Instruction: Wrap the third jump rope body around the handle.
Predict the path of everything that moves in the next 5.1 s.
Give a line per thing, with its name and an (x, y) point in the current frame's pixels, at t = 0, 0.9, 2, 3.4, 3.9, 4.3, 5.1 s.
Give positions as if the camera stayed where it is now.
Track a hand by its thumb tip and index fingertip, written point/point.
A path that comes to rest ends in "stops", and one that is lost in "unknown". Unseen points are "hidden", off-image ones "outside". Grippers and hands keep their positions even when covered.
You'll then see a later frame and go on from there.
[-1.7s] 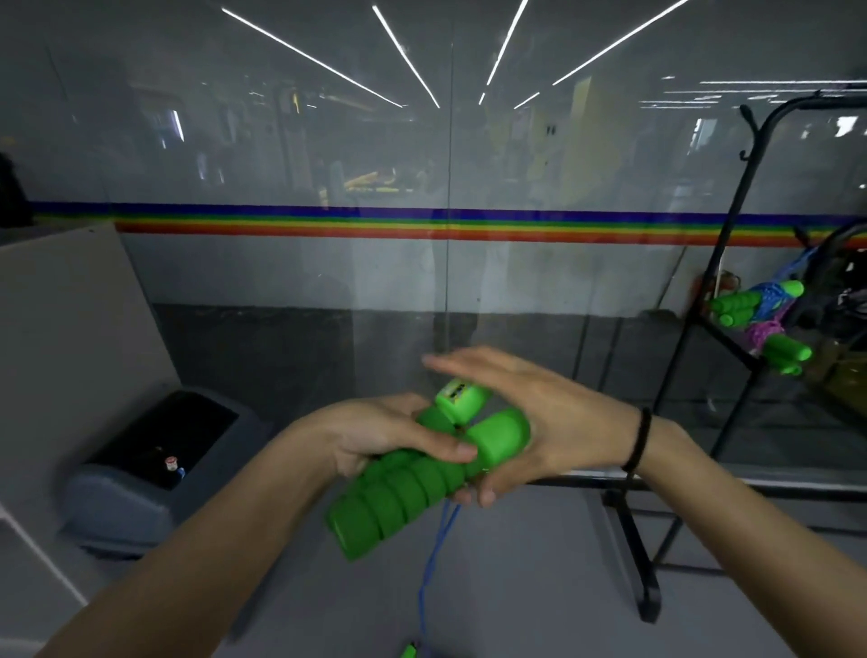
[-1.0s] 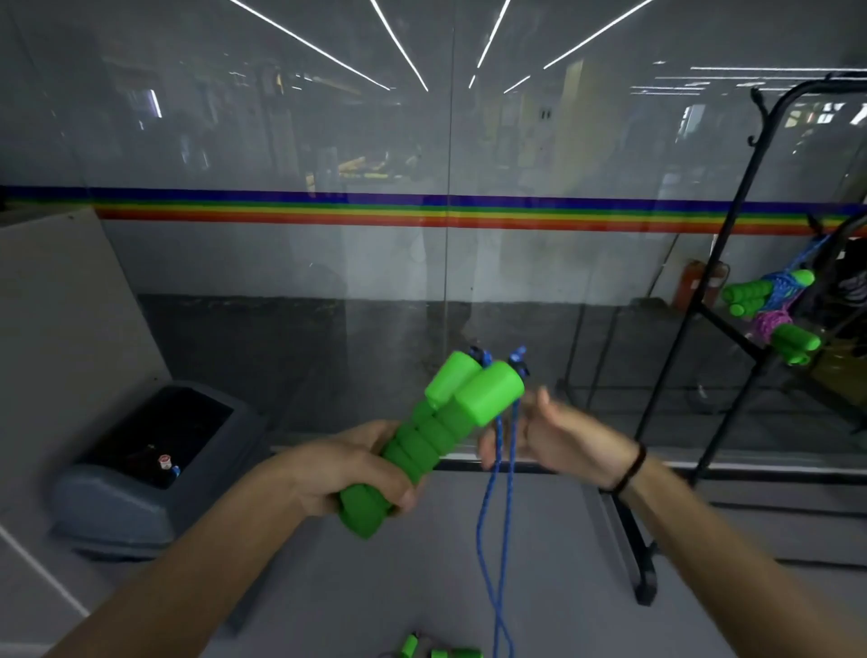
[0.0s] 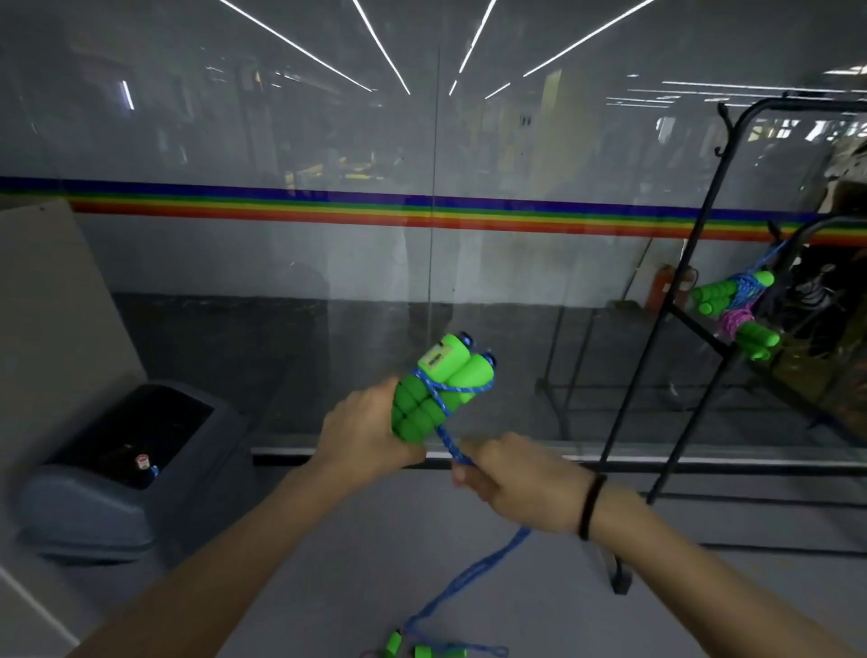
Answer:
blue jump rope with green handles: (431, 397) (472, 467) (501, 421) (448, 466) (462, 401) (443, 384) (462, 376)
left hand: (420, 446)/(411, 402) (443, 468)/(454, 444) (490, 461)/(484, 425) (412, 476)/(425, 429) (474, 462)/(461, 451) (468, 426)/(450, 403) (494, 426)/(451, 384)
right hand: (446, 457)/(451, 462) (503, 464)/(502, 462) (502, 428)/(503, 451) (490, 436)/(487, 432) (493, 429)/(507, 439) (481, 422)/(504, 424) (488, 392)/(484, 391)

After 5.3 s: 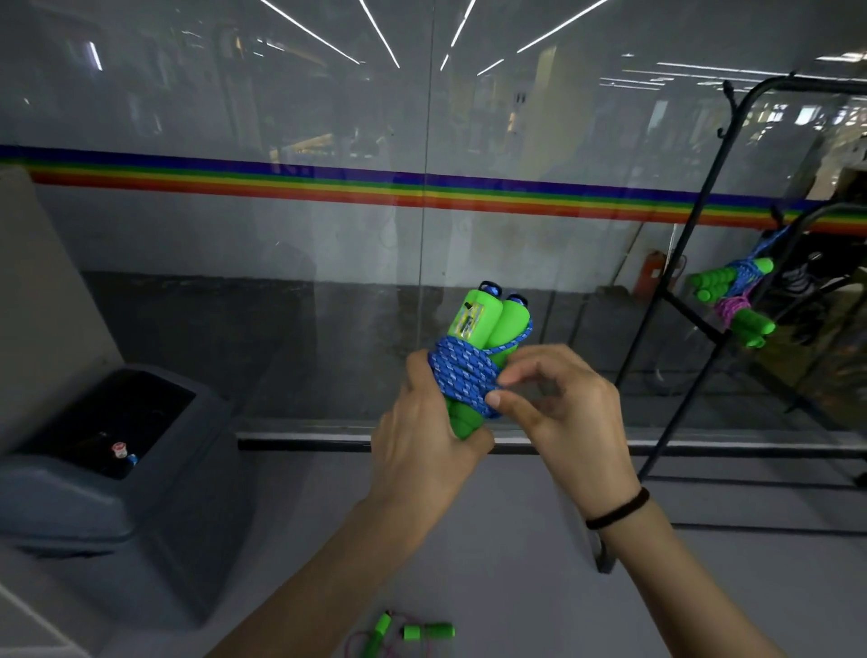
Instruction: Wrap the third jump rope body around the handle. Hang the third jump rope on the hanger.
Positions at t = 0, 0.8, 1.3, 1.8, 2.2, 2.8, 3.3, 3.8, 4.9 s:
blue jump rope with green handles: (467, 369) (462, 402) (464, 408) (448, 437) (434, 441) (420, 451) (420, 448) (393, 416) (636, 269)
left hand: (488, 423)/(444, 368) (464, 439)/(432, 383) (482, 449)/(440, 407) (475, 477)/(436, 440) (469, 443)/(444, 435) (463, 440)/(430, 449) (474, 496)/(445, 440) (422, 477)/(423, 452) (618, 276)/(619, 273)
right hand: (487, 395)/(498, 379) (474, 419)/(483, 413) (482, 402)/(494, 399) (480, 427)/(467, 418) (474, 433)/(474, 430) (468, 449)/(450, 427) (456, 440)/(467, 430) (528, 367)/(550, 360) (620, 280)/(626, 271)

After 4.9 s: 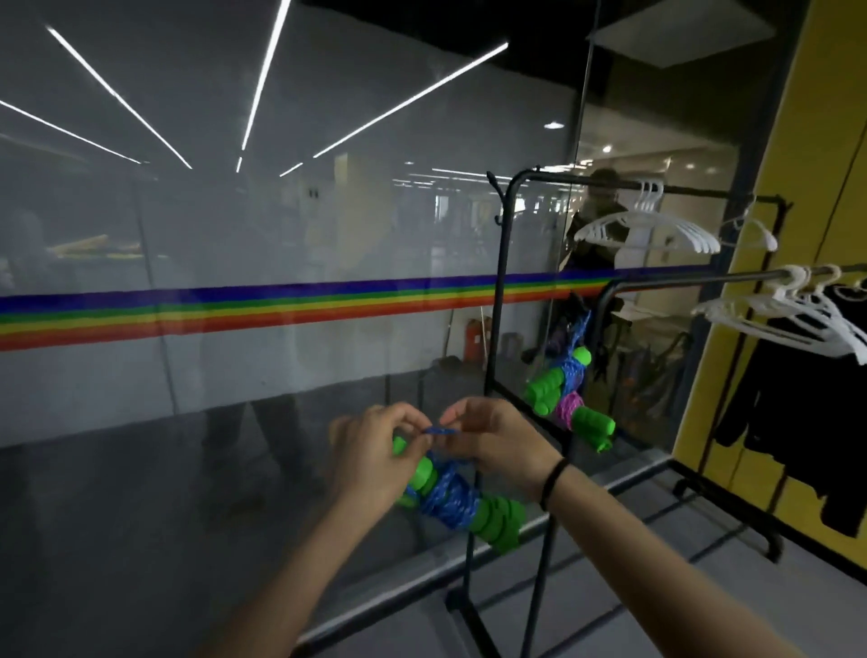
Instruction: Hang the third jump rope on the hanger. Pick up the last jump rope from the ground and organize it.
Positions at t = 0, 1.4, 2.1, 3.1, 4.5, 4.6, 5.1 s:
blue jump rope with green handles: (452, 498) (491, 264) stops
left hand: (434, 439)/(434, 435) (490, 235)/(493, 232) (273, 474)/(281, 473) outside outside outside outside
right hand: (439, 445)/(443, 431) (503, 233)/(505, 233) (340, 437)/(342, 435) outside outside outside unknown

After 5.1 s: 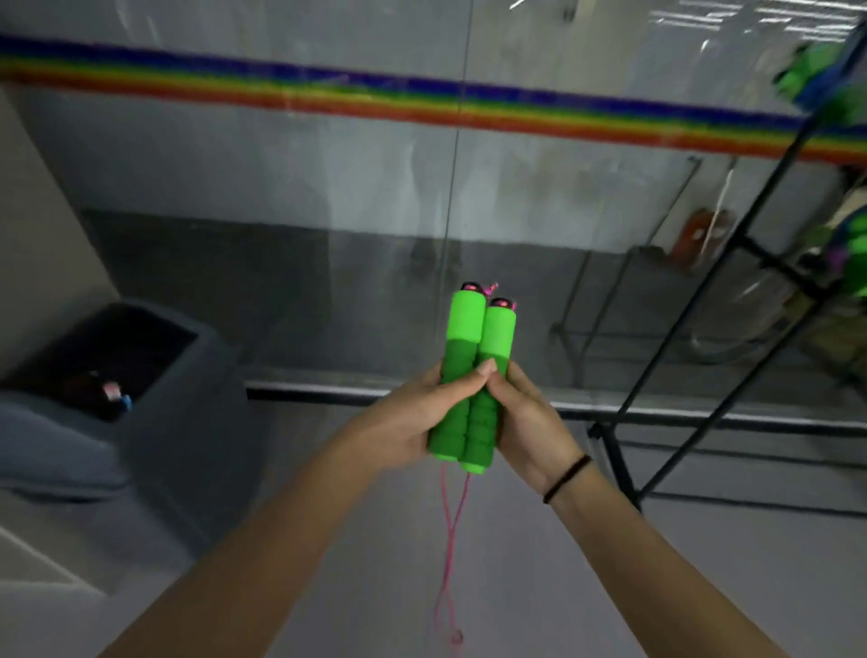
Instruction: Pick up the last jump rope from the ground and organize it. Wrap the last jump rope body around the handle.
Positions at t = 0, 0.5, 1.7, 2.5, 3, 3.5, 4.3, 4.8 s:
pink jump rope with green handles: (473, 380) (571, 231) (721, 203) (721, 171) (770, 250) (745, 202) (725, 194) (739, 324)
left hand: (495, 378)/(506, 373) (585, 307)/(647, 259) (633, 226)/(660, 201) (683, 211)/(672, 201) (739, 236)/(731, 223) (716, 225)/(695, 212) (744, 229)/(701, 223) (706, 303)/(697, 289)
right hand: (476, 373)/(458, 359) (754, 138)/(586, 163) outside/(823, 182) (724, 227)/(726, 254) (782, 218)/(787, 214) (767, 224)/(753, 245) (747, 260)/(757, 300) (763, 246)/(766, 248)

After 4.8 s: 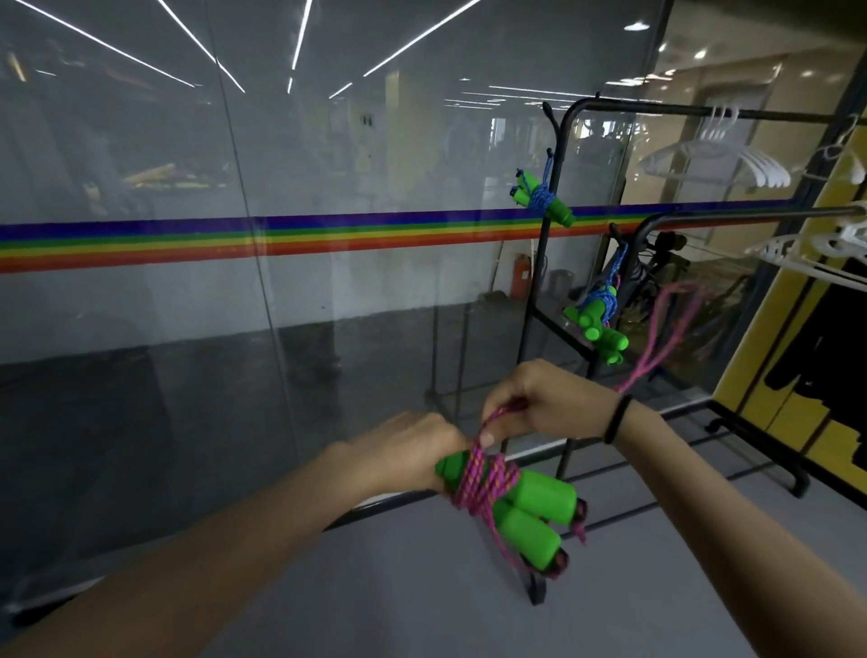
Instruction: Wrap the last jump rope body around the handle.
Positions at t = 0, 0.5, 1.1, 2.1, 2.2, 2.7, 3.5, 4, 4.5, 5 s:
pink jump rope with green handles: (493, 488) (471, 367) (487, 484) (523, 382) (520, 392) (474, 390) (367, 292) (370, 301) (408, 287) (436, 267)
left hand: (459, 480)/(451, 464) (481, 415)/(459, 406) (448, 505)/(445, 487) (534, 392)/(545, 398) (561, 419)/(546, 408) (516, 421)/(481, 403) (374, 313)/(389, 315) (366, 320)/(383, 326) (411, 301)/(414, 308) (438, 276)/(444, 282)
right hand: (476, 436)/(482, 433) (497, 395)/(494, 426) (468, 420)/(466, 418) (557, 371)/(545, 363) (554, 378)/(537, 367) (506, 401)/(498, 395) (386, 299)/(388, 298) (374, 311)/(389, 307) (421, 283)/(425, 275) (447, 271)/(452, 266)

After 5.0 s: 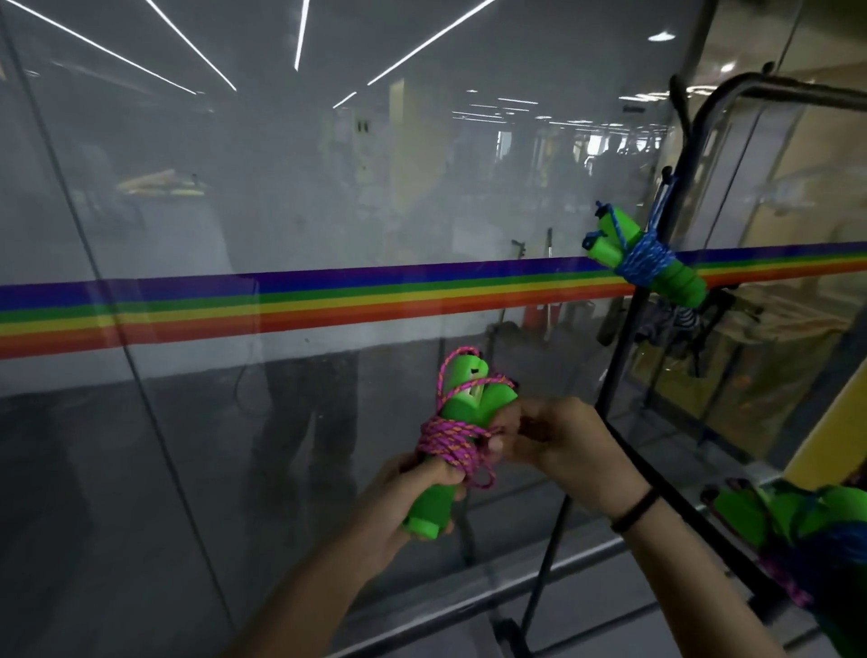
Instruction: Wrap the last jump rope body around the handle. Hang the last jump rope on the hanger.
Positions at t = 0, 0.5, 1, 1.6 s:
pink jump rope with green handles: (455, 441) (483, 366) (559, 264) (656, 200)
left hand: (462, 485)/(474, 483) (489, 390)/(499, 395) (589, 217)/(594, 199) (664, 164)/(672, 163)
right hand: (479, 446)/(492, 438) (516, 323)/(524, 325) (584, 179)/(591, 181) (706, 127)/(706, 127)

